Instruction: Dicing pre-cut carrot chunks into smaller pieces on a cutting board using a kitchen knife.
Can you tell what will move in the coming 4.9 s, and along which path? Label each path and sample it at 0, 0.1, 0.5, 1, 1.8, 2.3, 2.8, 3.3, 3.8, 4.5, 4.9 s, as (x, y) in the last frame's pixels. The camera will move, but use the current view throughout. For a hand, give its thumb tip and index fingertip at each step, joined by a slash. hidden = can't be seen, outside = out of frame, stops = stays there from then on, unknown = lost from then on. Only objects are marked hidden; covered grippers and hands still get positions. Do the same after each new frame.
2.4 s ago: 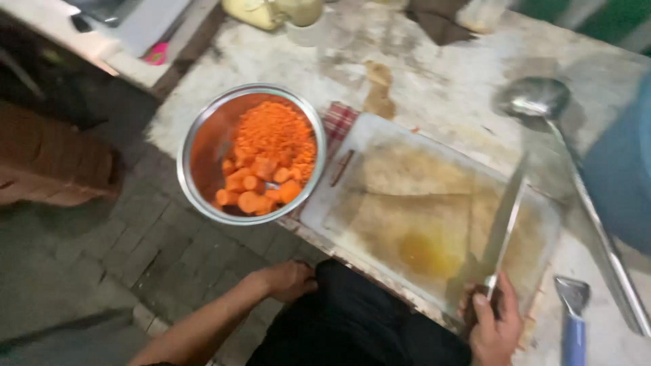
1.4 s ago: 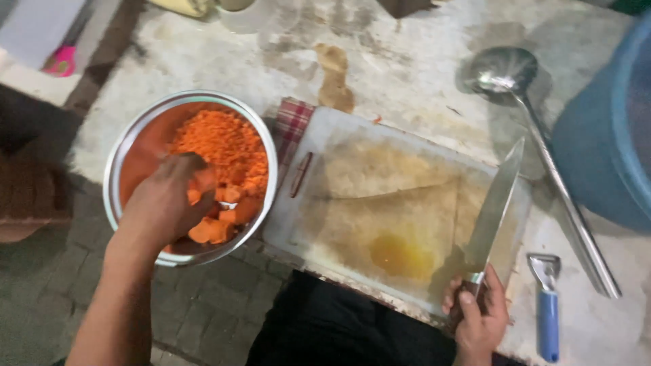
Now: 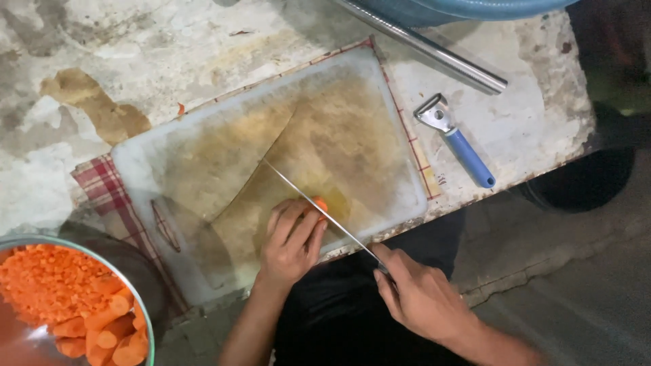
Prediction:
large kitchen knife: (325, 215) (324, 215) (320, 214) (309, 193) (327, 208) (319, 214) (311, 196) (309, 188) (322, 207) (323, 220) (318, 210)
carrot chunk: (317, 207) (319, 203) (317, 199) (317, 198) (316, 215) (317, 204) (313, 196) (311, 207) (315, 214) (311, 202) (306, 195)
left hand: (323, 219)/(321, 209) (324, 216)/(322, 210) (322, 214)/(322, 202) (319, 213)/(320, 204) (324, 225)/(321, 218) (322, 218)/(320, 208) (318, 209)/(316, 202) (321, 219)/(328, 200) (318, 224)/(315, 215) (312, 211)/(309, 207) (309, 205)/(306, 200)
right hand: (377, 279)/(371, 247) (375, 281)/(372, 246) (371, 284)/(383, 275) (353, 248)/(362, 241) (374, 268)/(382, 259) (373, 281)/(378, 264) (362, 246)/(368, 244) (354, 239)/(363, 238) (370, 269)/(378, 264) (373, 289)/(377, 266) (370, 268)/(376, 260)

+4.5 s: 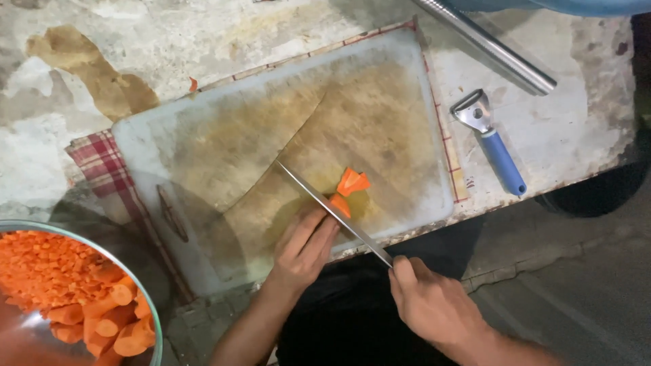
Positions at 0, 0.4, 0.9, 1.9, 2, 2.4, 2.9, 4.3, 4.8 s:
large kitchen knife: (338, 217) (332, 205) (342, 189) (335, 208) (333, 202) (324, 186) (354, 195) (337, 200) (354, 207)
left hand: (339, 217)/(335, 212) (336, 210)/(333, 205) (337, 231)/(338, 225) (335, 224)/(339, 219) (337, 220)/(339, 218) (339, 224)/(343, 216) (335, 228)/(339, 224) (325, 225)/(338, 212) (349, 227)/(346, 220)
right hand: (387, 293)/(392, 269) (385, 270)/(392, 263) (383, 252)/(394, 249) (392, 274)/(397, 269) (395, 263)/(397, 262) (377, 241)/(384, 242) (392, 260)/(405, 257) (392, 264)/(396, 258) (394, 269)/(403, 268)

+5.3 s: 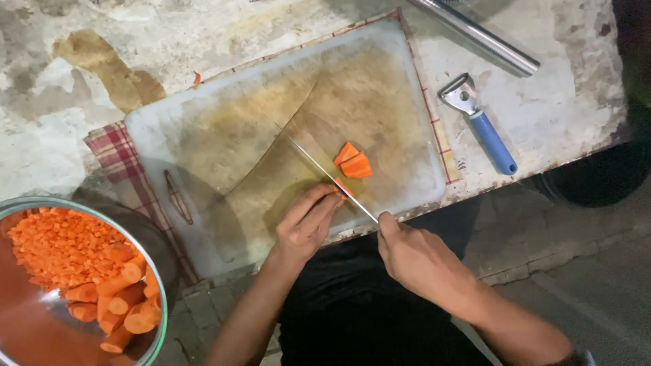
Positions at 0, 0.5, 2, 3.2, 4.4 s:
large kitchen knife: (341, 188) (328, 176) (340, 195) (386, 166) (408, 104)
carrot chunk: (341, 190) (342, 195) (340, 191) (344, 191) (348, 178)
left hand: (341, 200)/(339, 196) (343, 207)/(344, 197) (328, 204)/(338, 197) (346, 205)/(352, 199) (355, 188)/(352, 176)
right hand: (380, 243)/(388, 243) (367, 225)/(375, 224) (387, 257)/(398, 259) (410, 232)/(417, 230) (403, 177)/(406, 174)

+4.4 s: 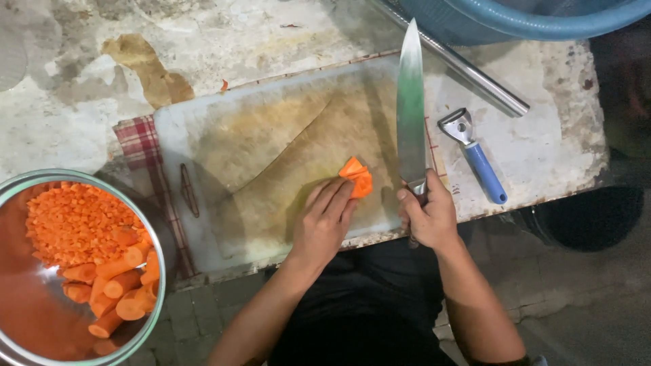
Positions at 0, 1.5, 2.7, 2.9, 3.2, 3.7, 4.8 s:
large kitchen knife: (411, 127) (338, 196) (337, 196) (335, 196) (337, 199) (332, 202) (333, 206)
carrot chunk: (351, 185) (308, 210) (326, 209) (328, 207) (329, 205) stops
pile of flat carrot slices: (357, 176) (378, 169) stops
left hand: (357, 195)/(355, 183) (309, 218)/(300, 201) (317, 226)/(331, 217) stops
right hand: (401, 193)/(404, 190) (365, 250)/(374, 246) (368, 252)/(379, 249) (366, 253)/(377, 249) (368, 258)/(377, 248) (366, 257)/(379, 255) (366, 262)/(376, 259)

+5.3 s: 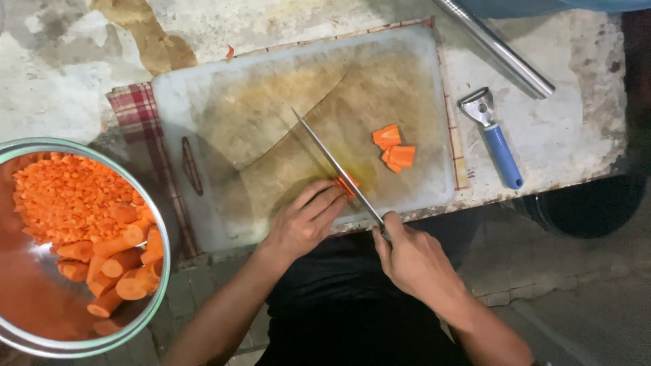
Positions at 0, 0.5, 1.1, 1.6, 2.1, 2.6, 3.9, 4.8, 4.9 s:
large kitchen knife: (343, 175) (342, 185) (343, 180) (338, 191) (330, 174) (358, 190) (369, 187) (355, 193) (355, 193)
carrot chunk: (346, 187) (348, 185) (346, 189) (346, 188) (350, 187) (341, 200) (340, 194) stops
left hand: (340, 205)/(352, 195) (338, 207)/(347, 198) (340, 205)/(346, 201) (339, 203)/(339, 202) (341, 205)/(342, 202) (342, 211)/(339, 200) (345, 213)/(306, 171) (333, 218)/(320, 188) (335, 214)/(325, 187)
right hand: (380, 238)/(386, 228) (377, 245)/(384, 239) (379, 242)/(385, 236) (369, 247)/(381, 244) (363, 232)/(368, 219) (384, 242)/(396, 243) (387, 252)/(396, 236) (374, 257)/(381, 242) (372, 258)/(380, 251)

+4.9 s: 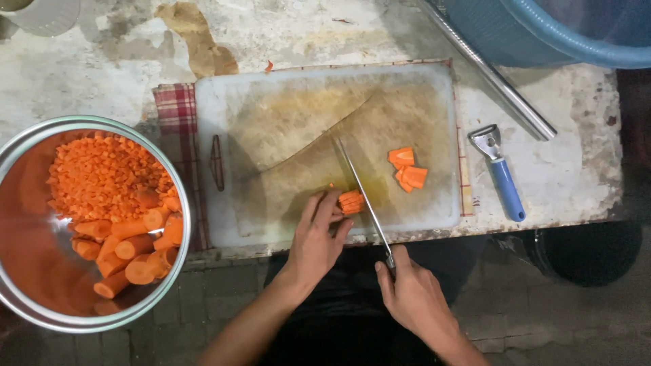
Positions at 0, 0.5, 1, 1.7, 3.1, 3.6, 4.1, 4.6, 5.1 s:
large kitchen knife: (368, 205) (367, 205) (366, 202) (364, 204) (344, 171) (346, 173) (342, 174) (342, 170) (346, 181)
left hand: (348, 221)/(343, 194) (355, 209)/(354, 193) (366, 219)/(362, 209) (361, 209)/(360, 205) (357, 208)/(357, 203) (357, 213)/(361, 204) (354, 207)/(351, 206) (349, 215)/(351, 213) (351, 212)/(350, 204)
right hand: (379, 269)/(387, 264) (379, 268)/(390, 266) (379, 265)/(390, 257) (383, 265)/(393, 264) (366, 233)/(379, 232) (367, 230)/(380, 232) (360, 240)/(374, 238) (362, 230)/(374, 227) (362, 245)/(376, 247)

